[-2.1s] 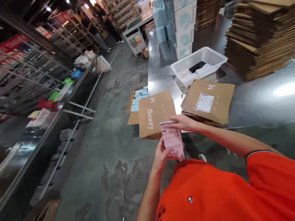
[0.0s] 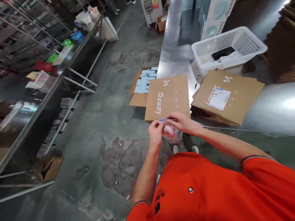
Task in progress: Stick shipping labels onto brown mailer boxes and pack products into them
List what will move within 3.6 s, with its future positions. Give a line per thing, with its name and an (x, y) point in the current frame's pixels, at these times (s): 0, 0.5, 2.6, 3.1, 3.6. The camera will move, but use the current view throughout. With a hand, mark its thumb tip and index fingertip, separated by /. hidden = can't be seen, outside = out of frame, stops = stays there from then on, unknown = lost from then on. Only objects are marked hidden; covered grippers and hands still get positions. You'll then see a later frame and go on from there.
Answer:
strip of shipping labels: (170, 130) (154, 131) hidden hidden (194, 109)
flat brown mailer box: (168, 98) (168, 98) (222, 95) stops
left hand: (164, 122)/(162, 125) (157, 137)/(156, 141) unknown
right hand: (166, 122)/(167, 123) (162, 96)/(161, 88) (244, 67)/(229, 77) (253, 77)/(239, 84) (259, 78)/(242, 83)

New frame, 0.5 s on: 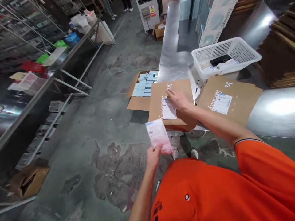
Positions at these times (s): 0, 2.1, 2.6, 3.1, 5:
strip of shipping labels: (159, 136) hidden hidden (197, 113) (147, 131)
flat brown mailer box: (172, 103) (225, 99) (225, 98) (226, 98) (235, 96)
right hand: (167, 100)/(165, 91) (244, 72)/(229, 81) (252, 81)/(238, 88) (258, 82)/(241, 87) (166, 102)/(164, 96)

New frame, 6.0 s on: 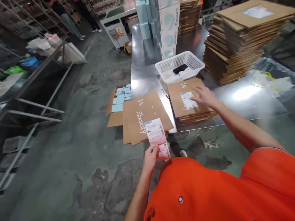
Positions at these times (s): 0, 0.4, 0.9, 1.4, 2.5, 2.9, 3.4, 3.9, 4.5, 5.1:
strip of shipping labels: (157, 139) (154, 141) (154, 151) (133, 139) (148, 146) (143, 153) (134, 140) (160, 142) (149, 144) (130, 148)
flat brown mailer box: (170, 105) (191, 97) (191, 97) (191, 97) hidden hidden hidden hidden hidden hidden
flat brown mailer box: (147, 117) (147, 117) (147, 117) (147, 115) (192, 96) (192, 96) (192, 96) hidden hidden hidden
flat brown mailer box: hidden hidden hidden hidden (142, 117) (142, 117) (144, 116) (188, 95) stops
left hand: (159, 144)/(160, 147) (152, 140)/(149, 137) (155, 156)/(154, 155) (138, 142)/(139, 141) (143, 141)/(143, 146) (142, 157)/(143, 157) (137, 147)/(136, 145) (161, 143)/(161, 146) (144, 138)/(143, 145) (131, 154)/(133, 154)

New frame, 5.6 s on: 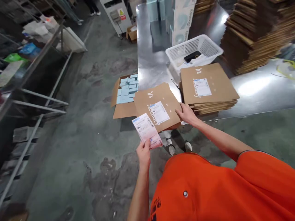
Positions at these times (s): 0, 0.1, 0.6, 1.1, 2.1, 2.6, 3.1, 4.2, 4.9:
strip of shipping labels: (147, 130) (151, 127) (192, 103) (195, 114) (161, 137) (143, 129) (162, 128) (162, 141) (148, 130)
flat brown mailer box: (159, 107) (163, 102) (209, 83) (204, 87) (209, 86) (209, 86) hidden hidden hidden
flat brown mailer box: hidden hidden (156, 108) (156, 108) (156, 108) (156, 108) (193, 81) (216, 80) (216, 80)
white shipping label: hidden hidden hidden hidden (155, 112) (155, 112) (190, 87) (218, 83) (218, 83)
left hand: (149, 139)/(149, 139) (153, 133)/(154, 133) (194, 100)/(192, 103) (197, 121)/(197, 122) (164, 142)/(162, 142) (144, 134)/(146, 133) (165, 135)/(165, 135) (162, 145)/(161, 146) (150, 136)/(149, 136)
right hand: (178, 108)/(179, 103) (186, 101)/(186, 95) (227, 90)/(229, 88) (221, 83)/(225, 78) (155, 108)/(155, 104) (157, 132)/(152, 122) (215, 87)/(215, 82) (155, 106)/(156, 101) (176, 110)/(176, 106)

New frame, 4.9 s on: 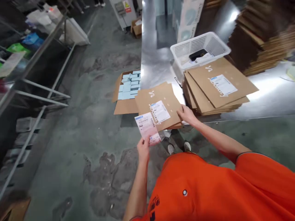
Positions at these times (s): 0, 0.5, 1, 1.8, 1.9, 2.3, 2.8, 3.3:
strip of shipping labels: (148, 128) (189, 113) (201, 104) (164, 136) (162, 134) (144, 136) (149, 132) (171, 131)
flat brown mailer box: (159, 107) (213, 83) (213, 84) (215, 84) (215, 84) (215, 84) (215, 84) hidden
flat brown mailer box: hidden (158, 107) (158, 107) (158, 107) (158, 107) (158, 107) (160, 108) (218, 80)
white shipping label: hidden hidden hidden hidden (160, 125) (157, 112) (160, 113) (212, 84)
left hand: (149, 135)/(149, 135) (190, 114)/(187, 115) (202, 109)/(199, 111) (160, 131)/(159, 137) (162, 134)/(160, 137) (147, 141)/(148, 143) (151, 138)/(150, 136) (175, 137)/(174, 138)
right hand: (177, 110)/(177, 106) (243, 83)/(243, 78) (230, 93)/(234, 83) (160, 126)/(163, 128) (158, 116)/(160, 117) (153, 111)/(151, 103) (181, 110)/(182, 103) (204, 100)/(203, 85)

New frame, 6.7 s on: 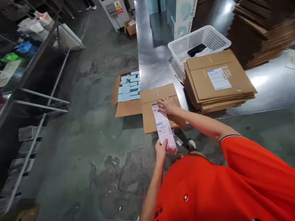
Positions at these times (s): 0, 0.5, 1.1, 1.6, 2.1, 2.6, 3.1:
strip of shipping labels: (165, 134) (151, 129) (170, 128) (178, 141) (165, 142) (165, 138) (149, 142)
flat brown mailer box: (161, 108) (161, 108) (217, 73) (219, 77) stops
white shipping label: (159, 112) (160, 110) (209, 78) (217, 82) stops
left hand: (168, 141)/(167, 140) (149, 131)/(149, 131) (172, 135)/(170, 136) (179, 139)/(171, 130) (160, 138)/(160, 141) (161, 133)/(161, 138) (152, 145)/(154, 145)
right hand: (159, 110)/(159, 105) (162, 128)/(158, 119) (242, 78)/(239, 73) (175, 129)/(178, 130) (157, 118)/(158, 118) (163, 130)/(164, 131) (159, 109)/(156, 103)

